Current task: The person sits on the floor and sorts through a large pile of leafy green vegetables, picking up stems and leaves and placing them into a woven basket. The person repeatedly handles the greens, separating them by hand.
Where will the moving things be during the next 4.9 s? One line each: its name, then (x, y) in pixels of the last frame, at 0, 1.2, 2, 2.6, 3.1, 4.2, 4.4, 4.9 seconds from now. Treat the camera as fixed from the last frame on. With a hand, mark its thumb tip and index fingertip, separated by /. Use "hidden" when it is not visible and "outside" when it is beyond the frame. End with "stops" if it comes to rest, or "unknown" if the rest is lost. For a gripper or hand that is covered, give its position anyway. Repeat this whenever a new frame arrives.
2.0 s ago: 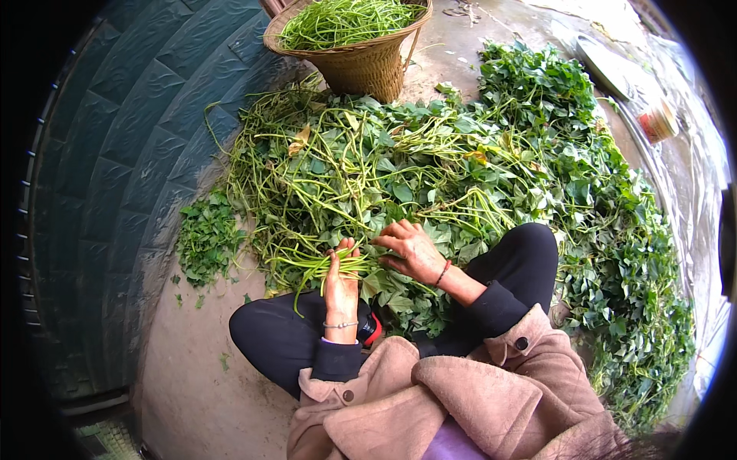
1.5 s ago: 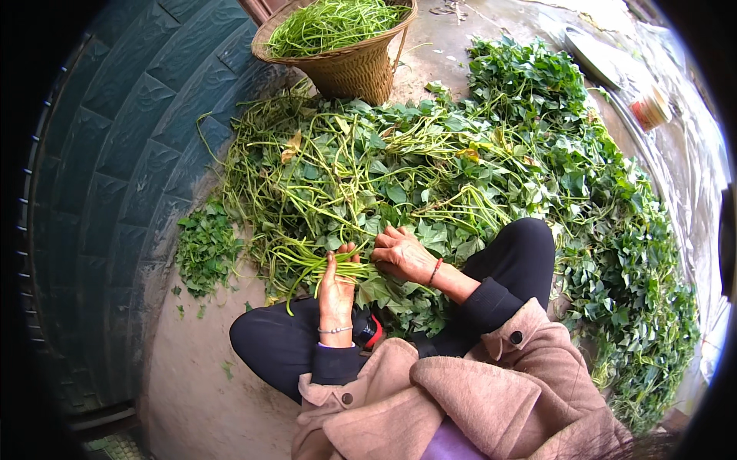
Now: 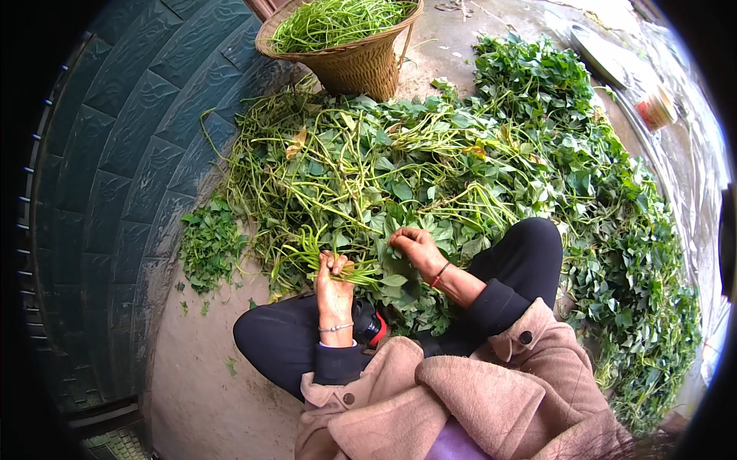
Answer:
left hand: (321, 252)/(328, 262) (302, 255)/(314, 260) (309, 258)/(323, 264) (296, 259)/(310, 267) (304, 262)/(319, 271) (293, 259)/(307, 267) (292, 258)/(307, 263) (337, 265)/(347, 270)
right hand: (391, 240)/(388, 244) (389, 246)/(391, 239) (374, 282)/(378, 277) (376, 277)/(376, 268) (370, 287)/(369, 278) (378, 288)/(375, 281) (379, 291)/(374, 284) (394, 252)/(398, 235)

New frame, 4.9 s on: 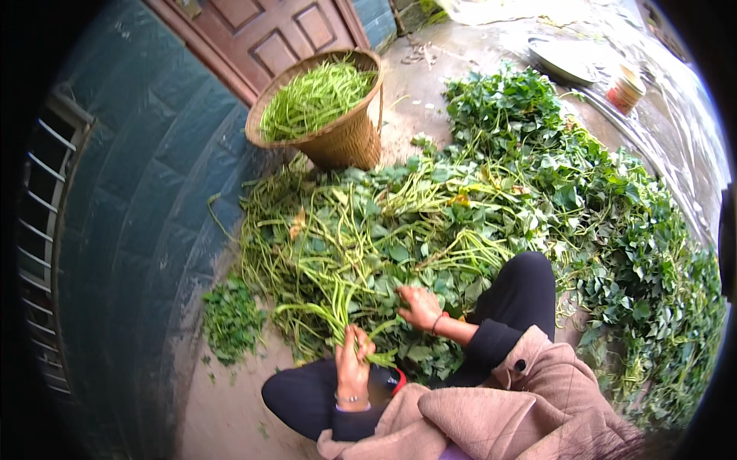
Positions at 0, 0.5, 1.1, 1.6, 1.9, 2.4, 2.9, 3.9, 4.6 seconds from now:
bunch of trimmed green stems: (342, 329) (249, 100) hidden hidden hidden hidden hidden hidden hidden
left hand: (346, 328)/(356, 330) (215, 93)/(240, 102) (406, 287)/(405, 286) (442, 270)/(437, 267) (412, 261)/(412, 251) (330, 312)/(328, 301) (299, 269)/(300, 256) (306, 220)/(305, 207) (305, 230)/(308, 227)
right hand: (400, 308)/(401, 293) (387, 310)/(392, 300) (416, 342)/(415, 341) (475, 220)/(480, 218) (461, 231)/(455, 210) (419, 279)/(423, 276) (361, 237)/(368, 227) (359, 222)/(361, 221) (357, 209)/(368, 215)

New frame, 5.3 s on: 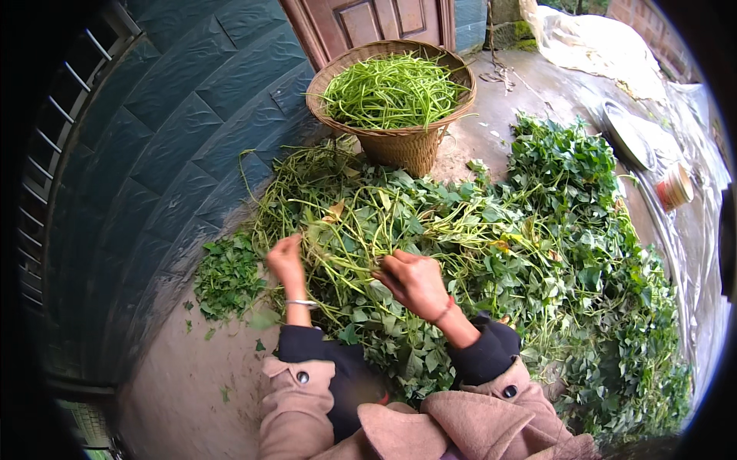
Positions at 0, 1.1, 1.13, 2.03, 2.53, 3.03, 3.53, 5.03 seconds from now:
long leafy vine: (366, 269) (364, 278) (365, 278) (415, 246) (399, 257) (398, 271) (397, 265) (503, 226)
bunch of green stalks with leaves: hidden hidden hidden (300, 278) (331, 267) (341, 267) (366, 259) (332, 273)
left hand: (294, 235)/(295, 238) (320, 233)/(331, 222) (320, 233)/(330, 222) (264, 240)/(275, 240) (296, 240)/(304, 239) (302, 241)/(313, 233) (373, 259)/(379, 254) (346, 265)/(352, 269)
right hand: (378, 274)/(392, 272) (383, 284)/(395, 280) (385, 282)/(397, 279) (433, 251)/(439, 248) (405, 268)/(410, 243) (397, 285)/(405, 284) (406, 275)/(412, 272) (493, 219)/(496, 215)

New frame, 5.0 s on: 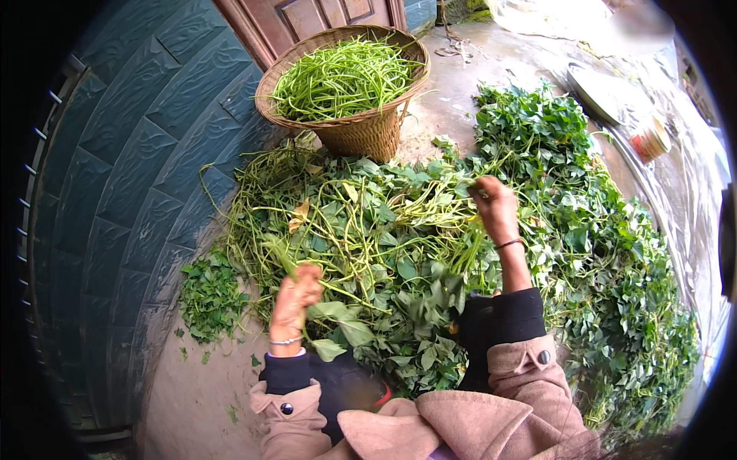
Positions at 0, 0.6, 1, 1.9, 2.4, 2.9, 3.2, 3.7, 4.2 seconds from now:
long leafy vine: (476, 201) (399, 221) (385, 230) (430, 201) (401, 209) (372, 251) (429, 196) (375, 245) (382, 259)
bunch of green stalks with leaves: (302, 282) (320, 277) (360, 280) (325, 289) (336, 284) (351, 282) (322, 278) (356, 279) (340, 280)
left hand: (315, 270)/(322, 274) (334, 263)/(349, 261) (388, 279)/(387, 269) (335, 276)/(340, 297) (343, 265)/(358, 264) (364, 269)/(374, 272) (333, 273)/(340, 281) (373, 270)/(385, 266) (342, 260)/(356, 260)
right hand: (464, 196)/(466, 191) (402, 227)/(416, 239) (383, 235)/(392, 245) (430, 206)/(435, 205) (405, 213)/(396, 222) (376, 250)/(375, 256) (424, 202)/(422, 207) (378, 251)/(374, 249) (382, 271)/(385, 259)

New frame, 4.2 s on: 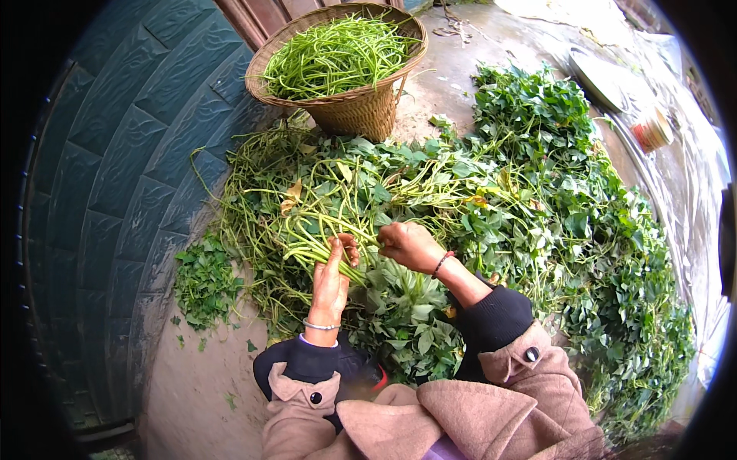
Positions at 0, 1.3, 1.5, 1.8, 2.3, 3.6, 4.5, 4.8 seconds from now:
long leafy vine: (378, 239) (444, 179) (427, 179) (361, 239) (361, 249) (405, 204) (367, 232) (358, 253)
bunch of green stalks with leaves: (334, 262) (300, 260) (289, 263) (345, 269) (338, 262) (316, 270) (328, 268) (319, 265)
left hand: (336, 241)/(350, 241) (310, 254)/(316, 266) (300, 248)/(311, 246) (357, 252)/(366, 247) (352, 250)/(359, 251) (321, 250)/(333, 263) (332, 250)/(344, 240) (329, 248)/(334, 242)
right hand: (378, 252)/(381, 239) (443, 181)/(441, 188) (434, 177)/(426, 186) (364, 240)/(357, 240) (364, 256)/(368, 247) (409, 207)/(413, 203) (380, 234)/(370, 230) (364, 253)/(363, 260)

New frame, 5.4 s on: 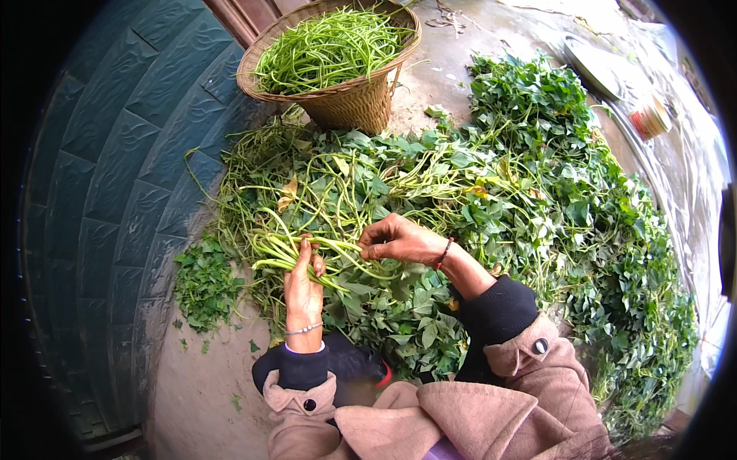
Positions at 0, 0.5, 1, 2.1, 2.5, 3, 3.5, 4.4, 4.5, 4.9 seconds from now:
long leafy vine: (357, 248) (409, 188) (428, 167) (370, 238) (354, 247) (355, 296) (366, 378) (370, 225) (363, 230) (360, 230)
bunch of green stalks with leaves: (302, 264) (276, 265) (307, 268) (338, 265) (294, 264) (307, 262) (238, 273) (290, 280) (319, 275) (356, 271)
left hand: (303, 244)/(309, 239) (268, 245)/(275, 240) (313, 251)/(319, 249) (353, 261)/(357, 262) (295, 244)/(301, 239) (320, 253)/(324, 252) (230, 249)/(239, 244) (303, 264)/(309, 255) (331, 260)/(336, 252) (376, 267)/(381, 264)
right hand: (365, 255)/(364, 253) (417, 185)/(413, 185) (433, 168)/(431, 155) (383, 238)/(385, 237) (356, 255)/(350, 261) (358, 300)/(353, 296) (368, 373)/(360, 375) (365, 224)/(364, 239) (358, 230)/(355, 244) (357, 230)/(358, 232)

